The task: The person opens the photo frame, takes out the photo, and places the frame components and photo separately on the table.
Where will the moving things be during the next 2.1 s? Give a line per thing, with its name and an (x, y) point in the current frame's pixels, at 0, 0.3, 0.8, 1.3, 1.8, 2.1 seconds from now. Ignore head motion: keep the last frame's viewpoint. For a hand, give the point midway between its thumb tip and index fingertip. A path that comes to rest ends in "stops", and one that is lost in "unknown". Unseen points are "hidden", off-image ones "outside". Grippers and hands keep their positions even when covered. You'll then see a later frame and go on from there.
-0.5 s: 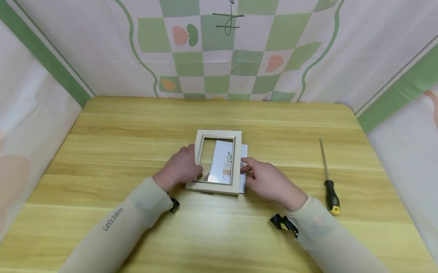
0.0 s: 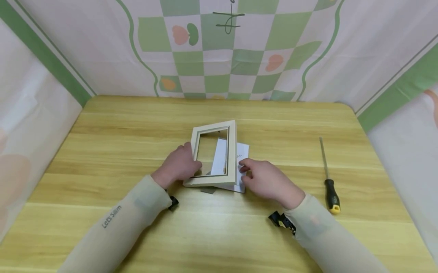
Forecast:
cream wooden photo frame: (213, 154) (211, 152) (214, 146) (217, 132) (206, 134) (199, 138)
left hand: (203, 156) (203, 157) (205, 149) (207, 146) (197, 144) (189, 146)
right hand: (250, 169) (245, 158) (244, 151) (247, 141) (233, 156) (227, 157)

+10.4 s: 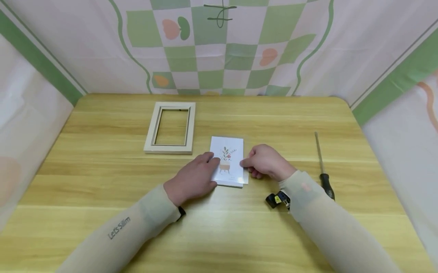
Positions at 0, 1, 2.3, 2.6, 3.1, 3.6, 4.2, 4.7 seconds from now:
clear plastic sheet: (231, 161) (251, 164) (257, 148) (250, 149) (235, 156) (226, 159) (184, 172) (155, 180)
left hand: (227, 171) (228, 171) (233, 162) (238, 157) (226, 163) (215, 167) (175, 177) (150, 184)
right hand: (254, 166) (274, 171) (279, 157) (272, 158) (258, 166) (255, 169) (258, 172) (261, 172)

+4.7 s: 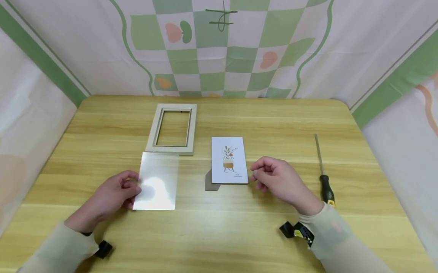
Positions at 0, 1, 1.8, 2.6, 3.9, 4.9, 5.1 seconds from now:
clear plastic sheet: (157, 180) (140, 181) (138, 178) stops
left hand: (151, 184) (130, 187) (156, 187) (159, 182) (218, 151) (219, 160) (218, 156)
right hand: (261, 172) (265, 174) (264, 175) (265, 172) (256, 159) (255, 165) (255, 165)

